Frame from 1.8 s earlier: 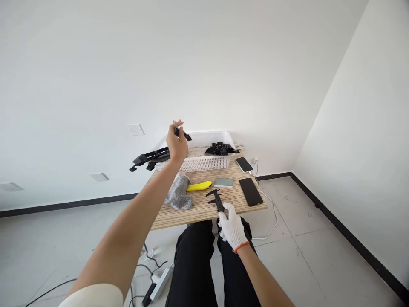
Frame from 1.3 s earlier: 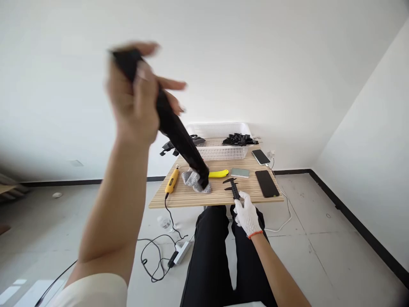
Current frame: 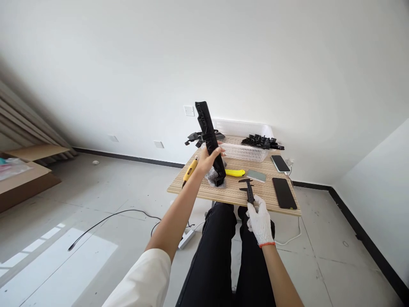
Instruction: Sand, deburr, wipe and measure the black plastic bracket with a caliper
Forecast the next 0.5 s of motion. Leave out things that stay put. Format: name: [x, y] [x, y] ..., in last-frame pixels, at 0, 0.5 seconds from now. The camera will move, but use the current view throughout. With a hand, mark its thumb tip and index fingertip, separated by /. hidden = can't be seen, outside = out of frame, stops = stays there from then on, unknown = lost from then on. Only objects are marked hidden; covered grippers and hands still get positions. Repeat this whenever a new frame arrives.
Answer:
long black plastic bracket: [211, 143] [232, 148]
left hand: [218, 148]/[222, 145] [230, 164]/[228, 168]

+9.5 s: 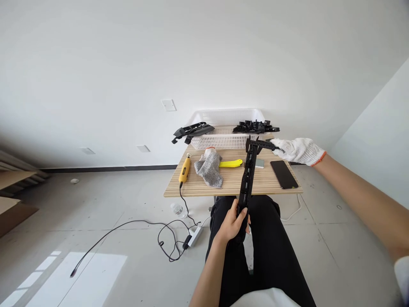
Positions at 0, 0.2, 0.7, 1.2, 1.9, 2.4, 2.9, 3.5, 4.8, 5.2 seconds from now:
black caliper: [266, 145] [266, 150] [262, 149] [263, 152] [263, 151] [263, 150] [263, 151] [263, 152] hidden [263, 154]
right hand: [275, 150]/[273, 140] [278, 150]/[277, 148] [275, 151]/[280, 154] [274, 154]/[278, 151] [272, 154]/[274, 147] [272, 155]/[273, 147] unknown

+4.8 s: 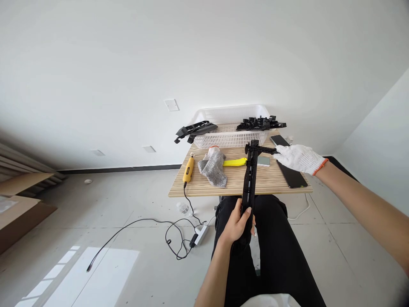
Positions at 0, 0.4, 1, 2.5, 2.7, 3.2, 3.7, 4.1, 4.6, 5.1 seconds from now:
long black plastic bracket: [249, 188] [250, 188] [248, 188] [247, 184] [246, 185] [247, 187] [242, 189] [254, 207] [251, 202] [245, 203]
black caliper: hidden [268, 151] [266, 152] [263, 150] [262, 150] [262, 151] [265, 154] [274, 162] [268, 167] [261, 165]
left hand: [250, 207]/[249, 209] [250, 208]/[249, 209] [249, 207]/[248, 208] [247, 205]/[246, 209] [247, 202]/[247, 206] [248, 205]/[248, 206] [248, 205]/[243, 204] [263, 230]/[254, 225] [257, 223]/[251, 223] [250, 219]/[246, 219]

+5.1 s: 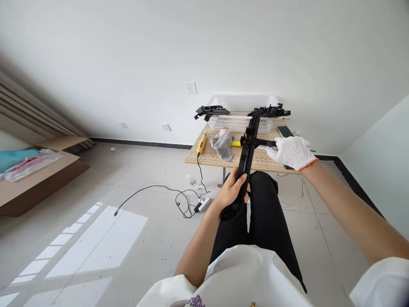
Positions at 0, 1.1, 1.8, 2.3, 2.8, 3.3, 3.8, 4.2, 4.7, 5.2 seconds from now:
long black plastic bracket: [245, 164] [244, 169] [245, 171] [241, 169] [246, 160] [252, 158] [243, 151] [240, 151] [241, 154] [237, 149]
black caliper: [263, 142] [260, 150] [261, 151] [254, 152] [251, 148] [255, 147] [266, 147] [269, 145] [282, 142] [273, 138]
left hand: [247, 174]/[244, 176] [246, 176]/[242, 180] [248, 179]/[244, 182] [244, 175]/[242, 179] [248, 171]/[247, 172] [251, 187]/[249, 189] [246, 181]/[244, 180] [244, 180]/[240, 180] [245, 181]/[244, 181] [244, 176]/[243, 176]
right hand: [270, 147]/[279, 147] [267, 154]/[276, 153] [265, 156]/[274, 155] [259, 154]/[266, 154] [244, 157]/[249, 166] [248, 156]/[254, 165] [259, 153]/[259, 159] [261, 149]/[260, 154] [270, 144]/[266, 148] [263, 142]/[260, 148]

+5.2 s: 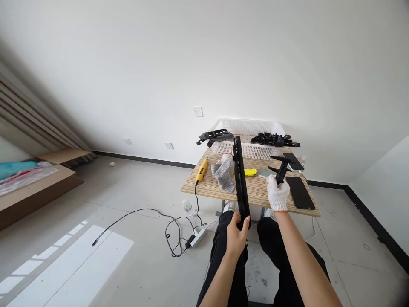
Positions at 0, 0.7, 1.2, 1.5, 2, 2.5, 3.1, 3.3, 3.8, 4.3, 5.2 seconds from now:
long black plastic bracket: [241, 181] [247, 148] [254, 152] [252, 151] [253, 151] [253, 152] [253, 152] [252, 152] [252, 150] [254, 152] [255, 153]
black caliper: [282, 171] [283, 159] [273, 162] [273, 167] [275, 165] [273, 164] [271, 167] [274, 165] [267, 159] [268, 154] [269, 156]
left hand: [248, 217]/[247, 214] [251, 180]/[250, 179] [251, 182]/[250, 181] [251, 183]/[249, 182] [251, 184]/[249, 183] [251, 183]/[250, 183] [251, 184]/[250, 183] [251, 183]/[249, 183] [253, 182]/[251, 181] stops
right hand: [270, 176]/[266, 180] [272, 160]/[270, 168] [264, 165]/[268, 178] [264, 169]/[268, 183] [266, 168]/[267, 181] [264, 167]/[267, 179] [263, 169]/[268, 182] [267, 168]/[270, 181] [270, 161]/[276, 166] [271, 155]/[279, 156] [274, 157]/[279, 154]

